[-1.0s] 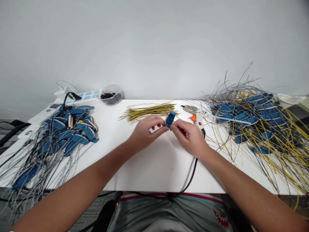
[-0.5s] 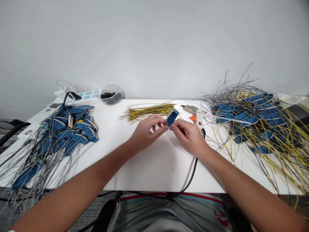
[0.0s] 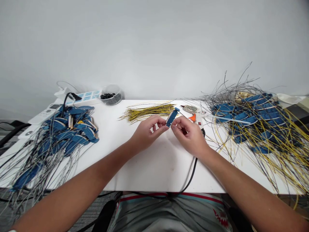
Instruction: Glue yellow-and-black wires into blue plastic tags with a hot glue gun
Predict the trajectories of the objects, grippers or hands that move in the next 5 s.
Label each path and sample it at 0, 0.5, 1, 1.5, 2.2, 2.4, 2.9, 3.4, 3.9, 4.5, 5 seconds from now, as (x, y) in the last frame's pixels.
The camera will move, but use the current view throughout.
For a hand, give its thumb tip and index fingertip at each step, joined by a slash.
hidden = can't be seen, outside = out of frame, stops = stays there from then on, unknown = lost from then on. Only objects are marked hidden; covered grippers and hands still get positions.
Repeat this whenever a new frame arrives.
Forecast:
blue plastic tag: (172, 117) (172, 118) (171, 117) (172, 117) (174, 119) (174, 119) (174, 120) (171, 122) (161, 117) (148, 110) (147, 110)
yellow-and-black wire: hidden hidden hidden hidden hidden hidden hidden hidden (166, 126) (170, 131) (178, 128)
left hand: (168, 128)/(166, 127) (168, 128)/(166, 129) (168, 129)/(165, 129) (168, 129)/(165, 128) (167, 130)/(167, 126) (167, 129)/(168, 126) (168, 129)/(169, 126) (168, 129)/(170, 128) (159, 116)/(161, 121) (146, 108)/(148, 113) (145, 109)/(143, 115)
right hand: (173, 128)/(174, 129) (173, 129)/(173, 130) (173, 128)/(174, 128) (173, 127)/(171, 125) (173, 127)/(174, 129) (174, 127)/(174, 129) (174, 127)/(175, 129) (173, 133)/(178, 135) (171, 130)/(170, 132) (176, 123)/(174, 127) (190, 119)/(201, 127)

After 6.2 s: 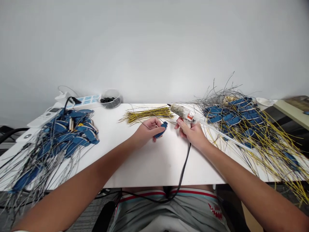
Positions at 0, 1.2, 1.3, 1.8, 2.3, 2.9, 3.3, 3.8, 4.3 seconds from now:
blue plastic tag: (161, 130) (172, 130) (169, 131) (170, 129) (164, 127) (161, 125) (157, 126) stops
white hot glue gun: (183, 114) (183, 117) (183, 117) (186, 113) (185, 113) (184, 114) (178, 120) stops
left hand: (166, 128)/(160, 127) (172, 149)/(170, 145) (165, 137)/(162, 136) (171, 138)/(168, 126) (168, 131)/(166, 124) (164, 129)/(163, 122) (162, 128)/(158, 125) stops
right hand: (179, 120)/(178, 123) (173, 127)/(176, 127) (174, 125)/(178, 127) (175, 122)/(179, 123) (179, 117)/(178, 122) (181, 120)/(179, 128) (176, 126)/(177, 133) stops

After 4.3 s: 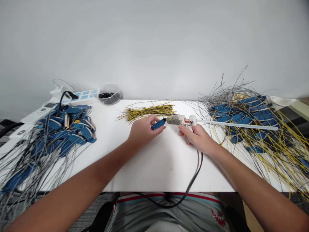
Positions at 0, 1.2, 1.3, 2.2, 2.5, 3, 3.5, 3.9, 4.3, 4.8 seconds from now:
white hot glue gun: (182, 121) (182, 121) (182, 121) (183, 121) (183, 121) (183, 122) (186, 120) (197, 114) (192, 113) (192, 113)
right hand: (179, 126)/(181, 136) (179, 126)/(181, 137) (179, 127)/(181, 136) (179, 127)/(182, 136) (179, 127)/(182, 136) (179, 128)/(181, 136) (182, 124)/(180, 134) (196, 114)/(194, 122) (185, 121)/(187, 122) (181, 119)/(182, 120)

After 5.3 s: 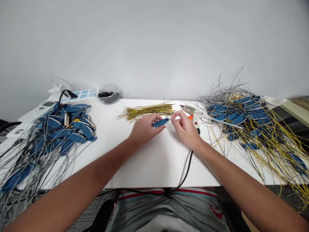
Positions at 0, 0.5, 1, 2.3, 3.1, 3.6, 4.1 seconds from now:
right hand: (172, 120)/(172, 122) (175, 119)/(173, 126) (172, 121)/(171, 130) (175, 124)/(177, 133) (173, 125)/(176, 134) (171, 123)/(173, 133) (173, 119)/(169, 129)

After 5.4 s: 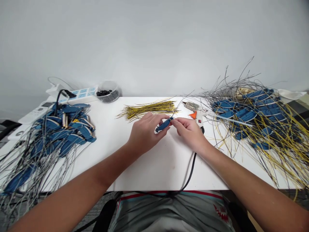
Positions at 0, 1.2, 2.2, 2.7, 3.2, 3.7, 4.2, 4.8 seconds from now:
blue plastic tag: (164, 125) (164, 124) (159, 120) stops
white hot glue gun: (195, 110) (195, 110) (197, 94) (186, 112) (184, 114) stops
yellow-and-black wire: (173, 120) (173, 120) (182, 127) (176, 124) stops
left hand: (167, 126)/(167, 118) (167, 127)/(166, 118) (162, 123)/(159, 118) stops
right hand: (172, 120)/(170, 128) (171, 120)/(170, 129) (193, 108)/(198, 111) (180, 121)/(187, 129) (180, 124)/(185, 132) (180, 124)/(185, 131) (180, 125)/(184, 131) (179, 125)/(186, 133)

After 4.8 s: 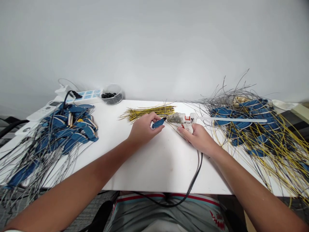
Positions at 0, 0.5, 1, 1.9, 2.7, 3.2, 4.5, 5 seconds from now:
white hot glue gun: (183, 119) (182, 119) (182, 119) (197, 112) (197, 115) (202, 110) (182, 121) (179, 123)
yellow-and-black wire: (174, 128) (174, 128) (174, 128) (181, 132) (182, 134) (183, 133) hidden hidden
left hand: (162, 126)/(159, 122) (162, 126)/(158, 122) (162, 126)/(158, 122) (162, 126)/(157, 122) (163, 127)/(159, 122) (161, 127)/(160, 121) (161, 128)/(156, 129) (162, 128)/(157, 129)
right hand: (178, 129)/(185, 137) (178, 129)/(184, 137) (178, 129)/(182, 136) (196, 113)/(193, 122) (191, 121)/(200, 128) (196, 121)/(197, 122) (180, 128)/(182, 137) (177, 131)/(189, 139)

